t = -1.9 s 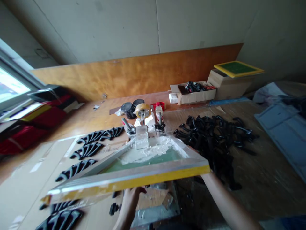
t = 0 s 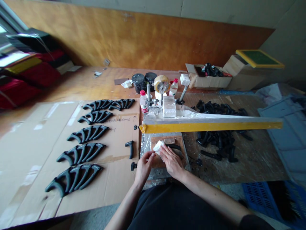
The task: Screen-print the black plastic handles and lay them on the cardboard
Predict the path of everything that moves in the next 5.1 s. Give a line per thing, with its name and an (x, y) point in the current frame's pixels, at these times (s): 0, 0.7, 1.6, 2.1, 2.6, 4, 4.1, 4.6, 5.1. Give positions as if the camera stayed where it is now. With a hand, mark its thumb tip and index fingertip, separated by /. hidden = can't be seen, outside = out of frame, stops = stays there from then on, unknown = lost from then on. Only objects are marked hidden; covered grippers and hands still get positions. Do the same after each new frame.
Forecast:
white wiping cloth: (159, 148) (159, 148) (170, 145) (176, 144) (175, 147) (182, 154) (182, 155) (178, 151) (174, 166)
left hand: (154, 154)/(155, 153) (152, 153)/(153, 152) (174, 154)/(171, 152) (164, 153)/(163, 153) (168, 151)/(168, 147) (174, 151)/(174, 148) (176, 153)/(176, 154) (173, 153)/(173, 152) (171, 163)/(170, 161)
right hand: (164, 157)/(157, 151) (166, 155)/(159, 150) (176, 151)/(169, 146) (192, 141)/(180, 138) (192, 142)/(182, 140) (190, 151)/(190, 154) (189, 151)/(190, 154) (179, 149)/(176, 148) (171, 161)/(174, 160)

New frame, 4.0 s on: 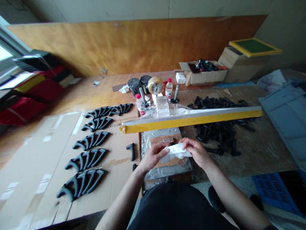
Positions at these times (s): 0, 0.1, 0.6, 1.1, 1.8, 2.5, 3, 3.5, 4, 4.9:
yellow-edged printing screen frame: (177, 117) (177, 117) (177, 117) (177, 117) (177, 117) (177, 117) (177, 117) (177, 120) (177, 121) (161, 115)
white wiping cloth: (176, 151) (177, 152) (173, 149) (172, 164) (163, 144) (164, 140) (164, 150) hidden hidden hidden
left hand: (168, 149)/(170, 146) (170, 151)/(171, 152) (168, 151)/(170, 150) (168, 161)/(167, 160) (158, 157)/(158, 157) (151, 156)/(152, 157) (150, 156)/(150, 157) (149, 157)/(148, 158) (151, 160)/(150, 160) (155, 160)/(154, 160)
right hand: (184, 148)/(184, 150) (183, 147)/(184, 150) (175, 147)/(172, 146) (167, 159)/(172, 158) (164, 146)/(163, 148) (163, 140)/(161, 141) (162, 147)/(161, 148) (182, 120)/(181, 119) (180, 130)/(180, 128) (206, 133)/(201, 133)

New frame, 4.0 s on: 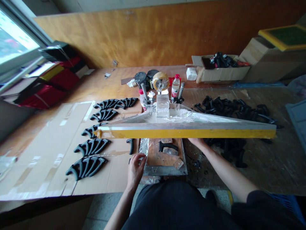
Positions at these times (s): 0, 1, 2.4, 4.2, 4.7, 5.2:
yellow-edged printing screen frame: (175, 123) (161, 114) (172, 150) (169, 130) (169, 123) (169, 123)
black plastic handle: hidden hidden hidden (160, 157) (147, 154) (124, 146)
left hand: (146, 157)/(145, 158) (150, 159)/(149, 158) (134, 150)/(142, 147) (124, 129)/(136, 125) (150, 155)/(155, 159) (129, 150)/(127, 153)
right hand: (179, 132)/(180, 130) (209, 138)/(204, 137) (197, 129)/(194, 128) (188, 127)/(188, 129) (165, 158)/(164, 157) (197, 145)/(198, 143)

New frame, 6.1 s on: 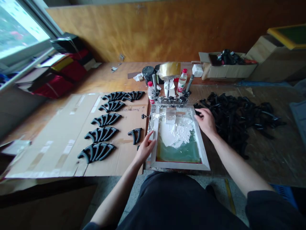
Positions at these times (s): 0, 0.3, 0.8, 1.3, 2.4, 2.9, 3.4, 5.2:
yellow-edged printing screen frame: (178, 137) (176, 136) (177, 135) (180, 136) (184, 105) (184, 105) (182, 134) (189, 101)
ink-covered squeegee block: (171, 116) (171, 120) (171, 134) (174, 92) stops
black plastic handle: hidden hidden hidden hidden (208, 127) (177, 132) hidden (174, 135)
left hand: (155, 140)/(153, 132) (156, 141)/(154, 134) (156, 140)/(154, 135) (152, 132)/(154, 130) unknown
right hand: (197, 115)/(196, 110) (170, 125)/(169, 123) (176, 136)/(173, 138) (179, 107)/(178, 99) (203, 125)/(204, 127) (182, 133)/(177, 129) (189, 128)/(193, 125) (185, 124)/(188, 125)

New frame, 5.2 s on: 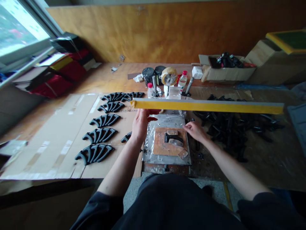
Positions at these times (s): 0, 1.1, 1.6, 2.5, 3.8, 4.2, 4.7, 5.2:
yellow-edged printing screen frame: (189, 104) (192, 108) (192, 108) (176, 138) (188, 114) (192, 107) stops
ink-covered squeegee block: (175, 93) (175, 93) (175, 93) (170, 122) (174, 97) stops
black plastic handle: (173, 137) (122, 145) (121, 145) (121, 146) (121, 146) (121, 146) (121, 146) (118, 144)
black plastic handle: hidden (204, 123) (169, 137) hidden (172, 138) (161, 134) (108, 155) (107, 149)
left hand: (143, 104)/(152, 105) (127, 142)/(131, 151) (135, 126)/(137, 132) (156, 141)/(154, 136) (141, 107)/(152, 108) (159, 137)/(165, 140) (122, 149)/(127, 157) (134, 146)/(128, 142)
right hand: (185, 126)/(188, 127) (204, 126)/(200, 122) (169, 140)/(166, 136) (172, 126)/(171, 124) unknown

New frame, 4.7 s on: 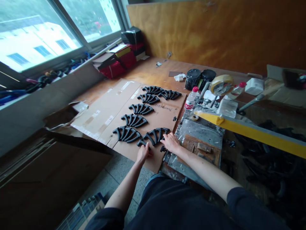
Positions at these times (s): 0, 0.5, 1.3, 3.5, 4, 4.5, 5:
black plastic handle: (229, 169) (229, 169) (229, 169) (229, 169) (229, 169) (270, 154) outside
black plastic handle: (142, 144) (143, 139) (145, 137) hidden hidden hidden hidden
left hand: (149, 141)/(151, 150) (160, 143)/(156, 137) (160, 138)/(159, 137) unknown
right hand: (161, 141)/(164, 139) (160, 139)/(164, 139) (160, 136)/(162, 136) (279, 186)/(277, 183) unknown

